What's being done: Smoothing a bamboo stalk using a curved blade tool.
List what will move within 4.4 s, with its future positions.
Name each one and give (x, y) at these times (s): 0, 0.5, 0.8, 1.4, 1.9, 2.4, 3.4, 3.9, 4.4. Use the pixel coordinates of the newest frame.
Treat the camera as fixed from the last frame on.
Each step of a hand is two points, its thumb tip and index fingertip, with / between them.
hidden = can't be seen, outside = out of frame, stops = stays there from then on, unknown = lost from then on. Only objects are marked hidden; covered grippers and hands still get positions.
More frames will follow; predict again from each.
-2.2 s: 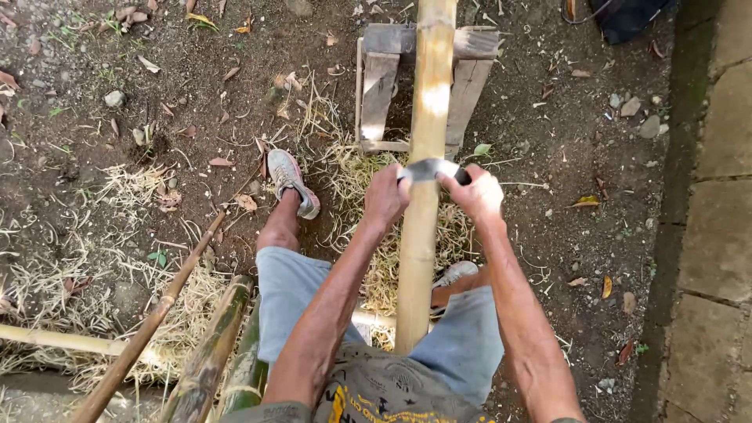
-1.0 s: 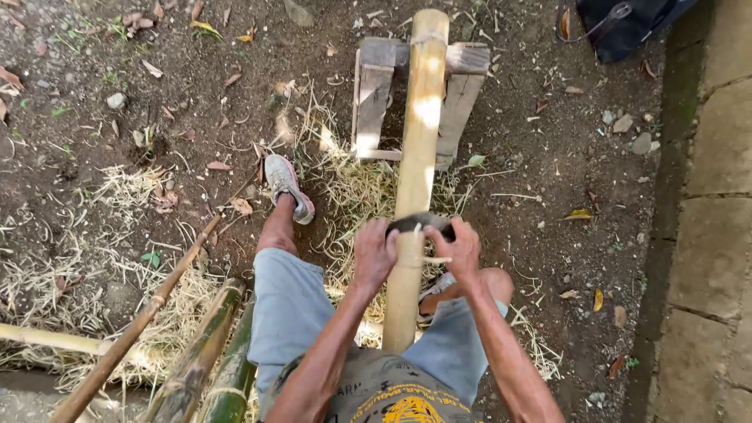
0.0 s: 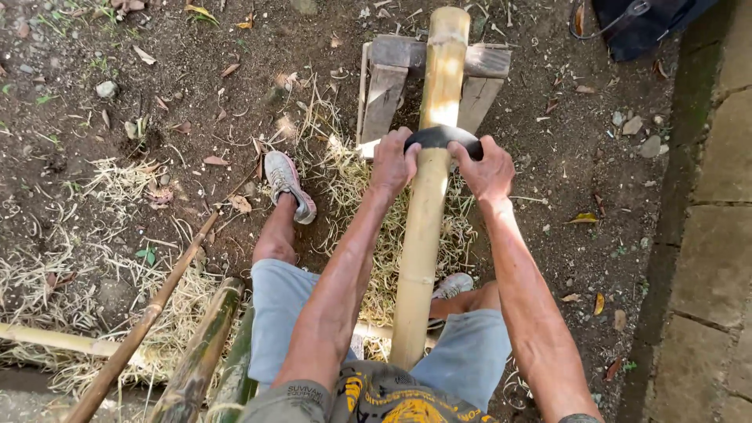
curved metal sickle blade: (443, 136) (433, 222) (425, 263) (448, 145) (450, 160) (431, 260) (449, 139) (427, 265) (439, 207)
left hand: (416, 141)/(413, 145) (408, 233)/(404, 232) (400, 278)/(393, 276) (422, 157)/(419, 159) (424, 168)/(420, 164) (405, 265)/(398, 262) (426, 153)/(425, 154) (402, 269)/(398, 264) (414, 217)/(408, 218)
right hand: (450, 144)/(476, 159) (445, 231)/(467, 238) (433, 271)/(458, 276) (459, 153)/(484, 165) (459, 169)/(482, 181) (442, 268)/(465, 276) (459, 149)/(485, 160) (436, 272)/(459, 274) (451, 215)/(473, 226)

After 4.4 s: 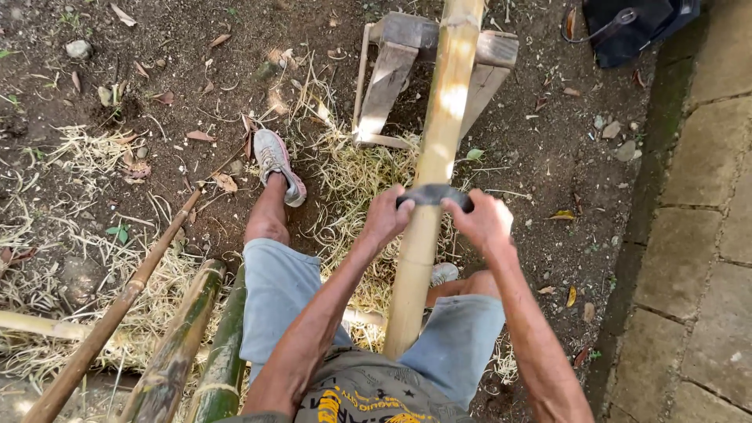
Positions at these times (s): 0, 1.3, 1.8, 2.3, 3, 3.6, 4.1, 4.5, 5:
curved metal sickle blade: (434, 194) (412, 253) (428, 192) (430, 136) (407, 247) (420, 196) (412, 140) (392, 152) (407, 74)
thick pale shaved bamboo stalk: (432, 170) (432, 170) (432, 170) (432, 170) (432, 170) (432, 170) (434, 166) (421, 147) (432, 102)
left hand: (409, 203)/(402, 204) (384, 262)/(378, 263) (396, 205)/(390, 211) (397, 147)/(397, 151) (375, 256)/(371, 258) (395, 232)/(385, 205) (436, 283)/(411, 259) (423, 274)/(407, 253) (435, 215)/(404, 207)
right hand: (446, 202)/(466, 215) (427, 264)/(439, 251) (465, 208)/(475, 211) (465, 153)/(481, 160) (442, 262)/(453, 259) (450, 231)/(458, 241) (424, 185)/(453, 195) (410, 184)/(430, 190) (427, 118)/(446, 127)

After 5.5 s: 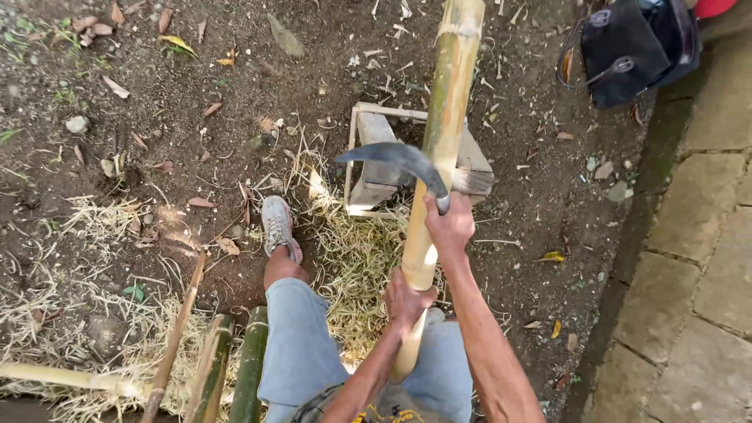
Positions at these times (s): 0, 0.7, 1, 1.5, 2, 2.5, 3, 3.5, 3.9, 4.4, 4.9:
curved metal sickle blade: (403, 155) (389, 195) (399, 195) (396, 219) (395, 216) (399, 220) (410, 222) (398, 191) (397, 193) (398, 243) (402, 238)
thick pale shaved bamboo stalk: (432, 188) (432, 189) (439, 200) (438, 211) (436, 207) (440, 195) (449, 184) (446, 155) (448, 158) (457, 216) (453, 228)
left hand: (434, 288)/(408, 275) (422, 310)/(396, 293) (416, 321)/(388, 302) (419, 327)/(388, 307) (422, 329)/(392, 309) (428, 321)/(412, 301) (435, 275)/(414, 252) (440, 254)/(414, 227) (441, 262)/(420, 239) (446, 316)/(420, 287) (445, 329)/(415, 296)
right hand: (426, 197)/(443, 207) (418, 231)/(435, 239) (424, 242)/(436, 253) (415, 267)/(430, 272) (416, 260)/(431, 265) (420, 260)/(436, 265) (428, 261)/(437, 260) (428, 224)/(442, 226) (430, 230)/(440, 231) (428, 285)/(437, 277) (432, 284)/(442, 284)

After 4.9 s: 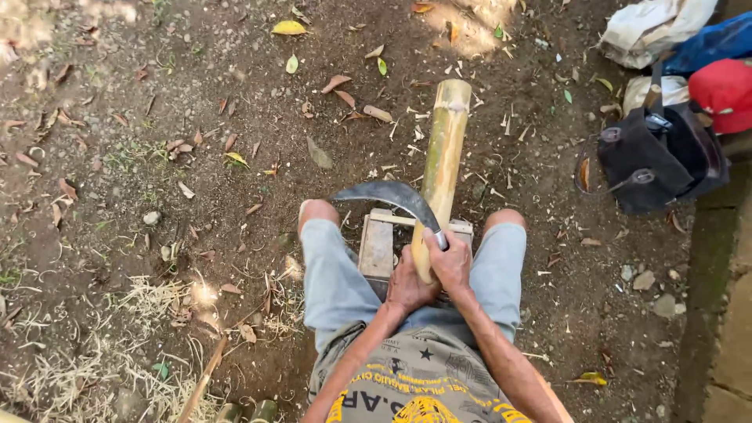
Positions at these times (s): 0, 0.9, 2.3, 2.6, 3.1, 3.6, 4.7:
curved metal sickle blade: (398, 193) (446, 137) (446, 138) (437, 188) (438, 195) (441, 139) (459, 137)
left hand: (443, 276)/(415, 254) (416, 147)/(413, 138) (411, 152)/(408, 149) (404, 201)/(398, 193) (407, 207)/(403, 196) (412, 151)/(409, 144) (432, 145)/(431, 136)
right hand: (426, 232)/(437, 243) (477, 153)/(487, 162) (475, 151)/(481, 149) (467, 200)/(477, 194) (471, 205)/(480, 203) (473, 153)/(480, 150) (477, 147)/(499, 153)

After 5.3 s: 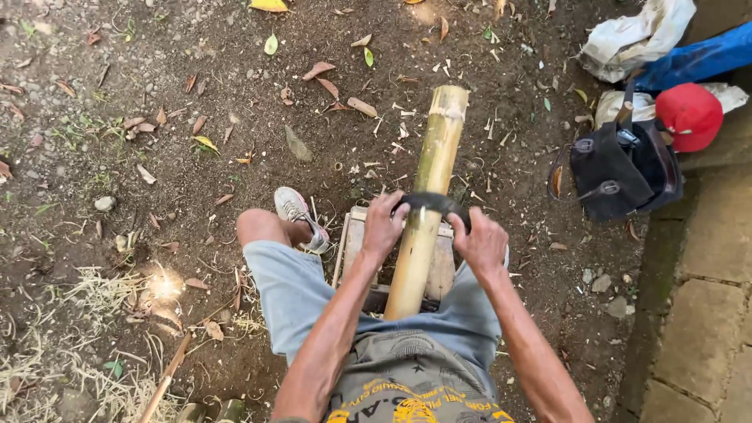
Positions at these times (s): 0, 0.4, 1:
curved metal sickle blade: (430, 201) (418, 237) (438, 155)
left hand: (406, 205)/(405, 195) (391, 246)/(384, 234) (413, 160)/(409, 148)
right hand: (455, 217)/(469, 227) (438, 249)/(457, 256) (456, 168)/(476, 177)

